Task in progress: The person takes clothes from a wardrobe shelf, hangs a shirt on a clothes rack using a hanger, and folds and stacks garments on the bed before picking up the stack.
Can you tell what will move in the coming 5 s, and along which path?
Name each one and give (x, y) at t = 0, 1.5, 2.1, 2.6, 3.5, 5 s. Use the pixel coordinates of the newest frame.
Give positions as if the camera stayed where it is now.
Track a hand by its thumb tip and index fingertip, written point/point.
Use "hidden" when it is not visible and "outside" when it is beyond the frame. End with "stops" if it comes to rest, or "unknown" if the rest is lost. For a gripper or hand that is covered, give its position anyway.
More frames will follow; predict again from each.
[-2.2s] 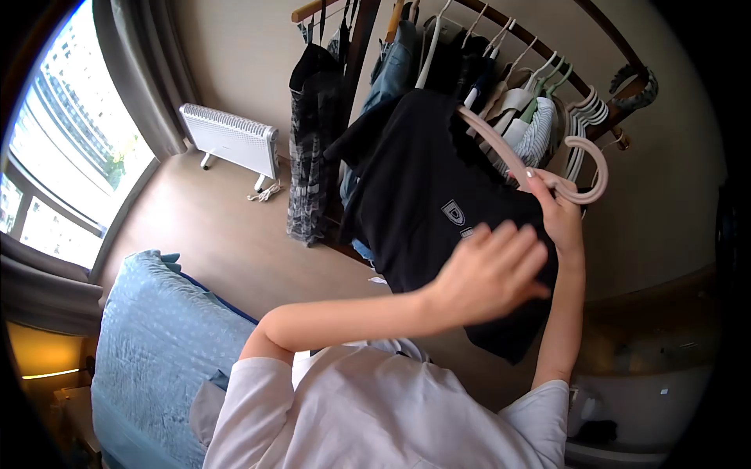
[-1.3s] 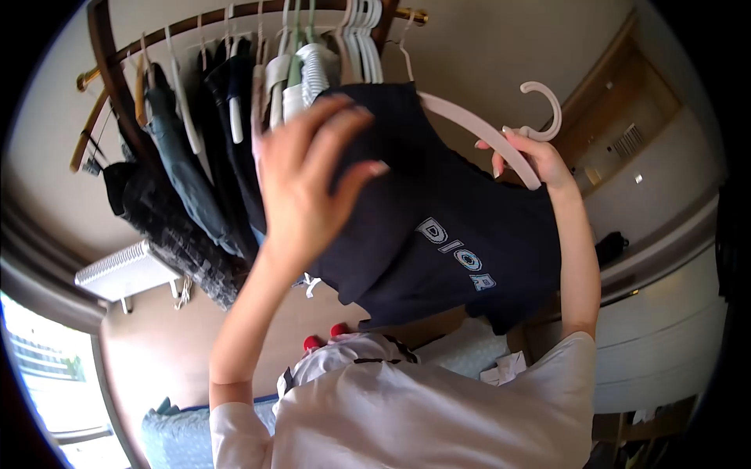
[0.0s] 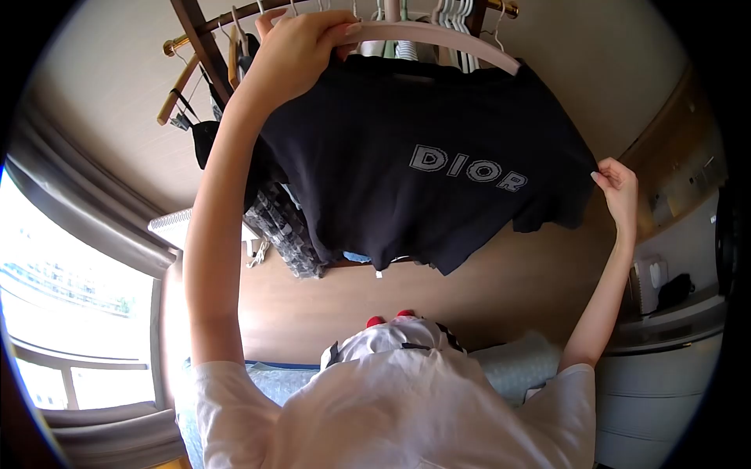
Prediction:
black DIOR T-shirt: (405, 164) (380, 108) (308, 125) (186, 191) (272, 291) (227, 170)
pink plastic hanger: (393, 30) outside outside (77, 136) (132, 112) (192, 48)
left hand: (347, 40)/(343, 27) (235, 71)/(223, 58) (118, 132)/(116, 126) (245, 223)/(199, 194) (265, 307)/(256, 299) (297, 136)/(304, 115)
right hand: (594, 169)/(597, 168) outside outside (148, 103)/(147, 109) (156, 207)/(159, 173) (347, 198)/(350, 185)

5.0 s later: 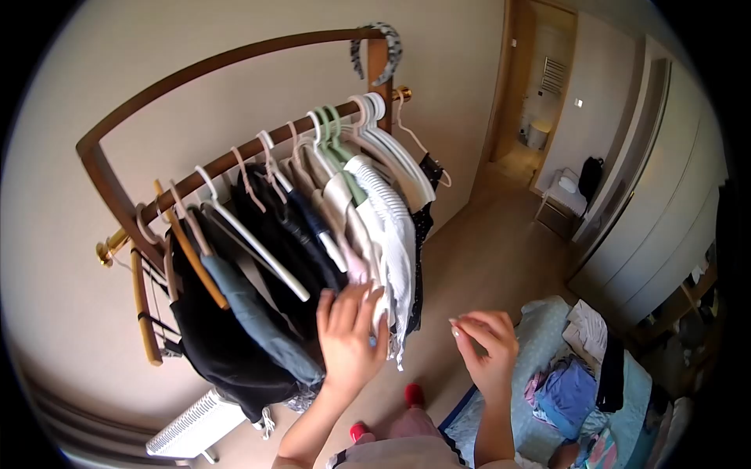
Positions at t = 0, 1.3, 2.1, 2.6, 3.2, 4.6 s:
folded black trousers: (611, 373) (611, 373) (611, 373) (611, 373) (611, 373) (643, 373)
left hand: (377, 313)/(377, 291) (584, 175)/(578, 165) (608, 179)/(609, 180) (643, 228)/(644, 232) (642, 341)/(642, 346) (659, 361)/(660, 366)
right hand: (460, 328)/(460, 319) (580, 204)/(579, 191) (630, 215)/(630, 220) (632, 287)/(630, 297) (606, 370)/(590, 379) (651, 352)/(649, 354)

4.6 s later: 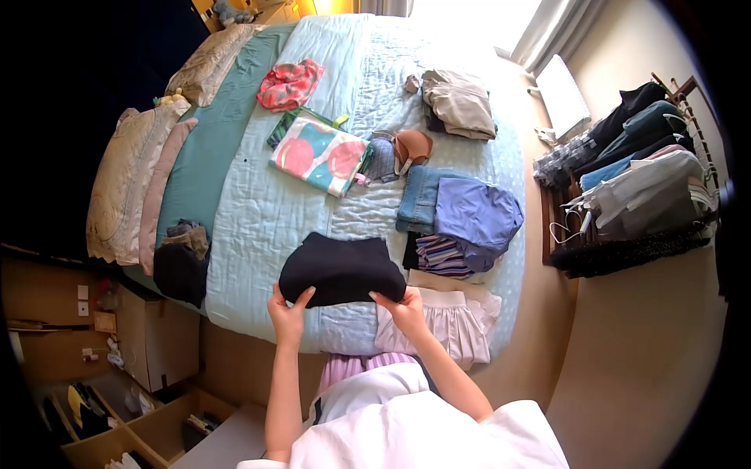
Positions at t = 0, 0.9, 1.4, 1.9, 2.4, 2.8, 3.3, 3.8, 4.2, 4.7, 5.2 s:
white pleated skirt: (446, 328) (446, 328) (446, 328) (446, 328) (446, 328) (446, 328) (438, 329) (459, 341) (493, 367) (479, 414) (458, 414)
left hand: (313, 287)/(302, 276) (318, 286)/(290, 258) (364, 357)/(360, 326) (292, 412)/(293, 403) (360, 420)/(360, 410) (440, 383)/(442, 356) (395, 336)/(387, 337) (436, 387)/(429, 360) (458, 393)/(451, 365) (456, 392)/(460, 369) (414, 429)/(420, 393)
right hand: (372, 295)/(373, 291) (377, 281)/(390, 273) (453, 358)/(454, 347) (391, 432)/(396, 424) (480, 422)/(492, 406) (506, 400)/(508, 390) (469, 351)/(471, 348) (454, 359)/(454, 351) (501, 392)/(502, 372) (520, 443)/(522, 422) (511, 417)/(512, 397)

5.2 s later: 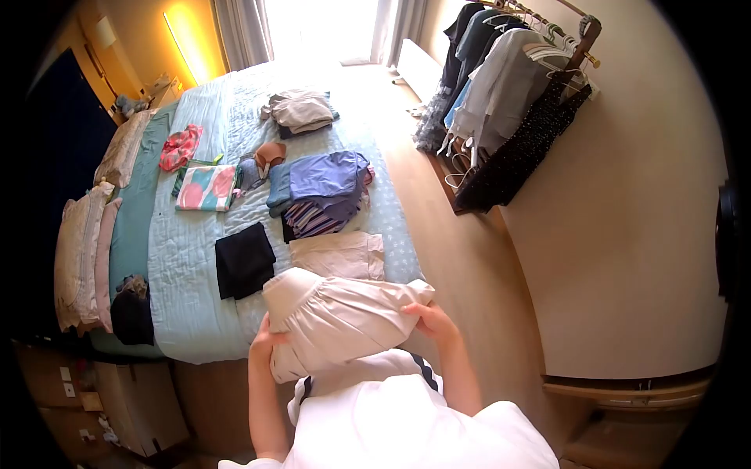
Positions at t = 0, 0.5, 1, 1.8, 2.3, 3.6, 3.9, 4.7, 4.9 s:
white pleated skirt: (338, 319) (320, 333) (331, 358) (337, 277) (333, 303) (335, 273) stops
stack of blue, denim and striped clothes: (320, 190) (320, 190) (320, 190) (320, 190) (320, 190) (329, 183) (325, 183) (331, 176) (324, 190)
left hand: (287, 335)/(286, 303) (344, 360)/(343, 341) (320, 379)/(317, 379) (276, 271)/(275, 259) (295, 331)/(305, 326) (323, 177)/(321, 179) (331, 174)/(329, 173) (350, 179)/(347, 169) (284, 185)/(263, 190)
right hand: (402, 306)/(396, 290) (385, 358)/(372, 293) (362, 357)/(343, 327) (343, 266)/(343, 249) (349, 329)/(338, 321) (378, 186)/(378, 194) (368, 184)/(372, 196) (353, 170)/(359, 181) (345, 178)/(359, 180)

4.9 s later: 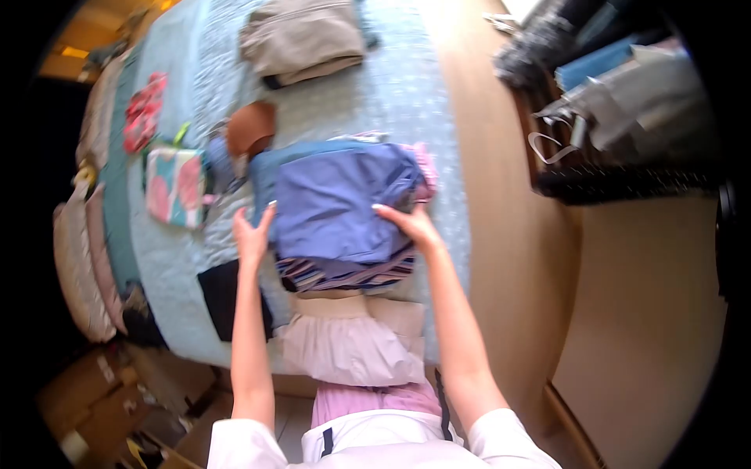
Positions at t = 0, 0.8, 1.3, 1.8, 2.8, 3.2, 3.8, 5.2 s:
folded black trousers: (228, 299) (228, 299) (228, 299) (228, 299) (228, 299) (228, 299) (238, 300) (321, 247)
white pleated skirt: (346, 344) (346, 344) (346, 344) (339, 347) (198, 298) (313, 231) (186, 256) (186, 256)
folded beige garment: (399, 317) (399, 317) (399, 317) (401, 315) (320, 360) (391, 276) (326, 283) (326, 283)
stack of blue, denim and striped clothes: (340, 211) (348, 215) (291, 197) stops
left hand: (270, 206)/(241, 206) (292, 220)/(307, 217) (283, 292)/(254, 274) (316, 350)/(310, 325) (199, 282)/(206, 230) (303, 251)/(275, 222) (230, 312)/(228, 301) (230, 143)/(233, 140)
right hand: (379, 205)/(406, 187) (389, 207)/(394, 197) (416, 258)/(441, 240) (382, 362)/(394, 348) (390, 262)/(390, 225) (438, 220)/(479, 197) (227, 307)/(249, 279) (497, 340)/(510, 320)

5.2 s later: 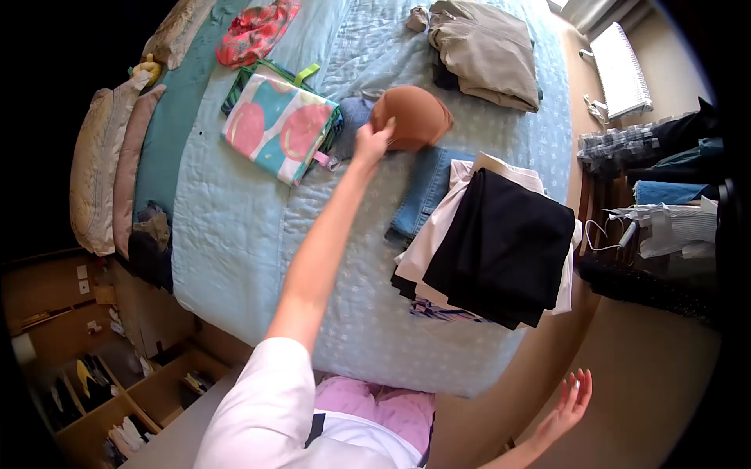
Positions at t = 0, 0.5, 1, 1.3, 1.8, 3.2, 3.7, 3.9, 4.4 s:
brown bra: (411, 117) (378, 121) (538, 230) (507, 243) (512, 258) stops
blue-grey lace bra: (350, 124) (369, 154) (493, 124) (489, 199) (488, 228) (488, 228) (488, 228) hidden hidden
folded pink and green patterned bags: (279, 127) (279, 127) (279, 127) (279, 127) (279, 121) (313, 321) (320, 306) stops
left hand: (394, 116)/(390, 113) (373, 107)/(368, 118) (509, 239)/(501, 193) (468, 241)/(443, 213) (279, 145)/(264, 160) (286, 307)/(287, 296) (315, 320)/(287, 290) (371, 383)/(362, 365) outside/(520, 458)
right hand: (580, 382)/(588, 370) (566, 392)/(571, 380) (585, 394)/(618, 367) (495, 251)/(509, 226) (466, 352)/(473, 325) (408, 435)/(409, 423) (441, 455)/(442, 445) outside/(482, 464) outside/(602, 459)

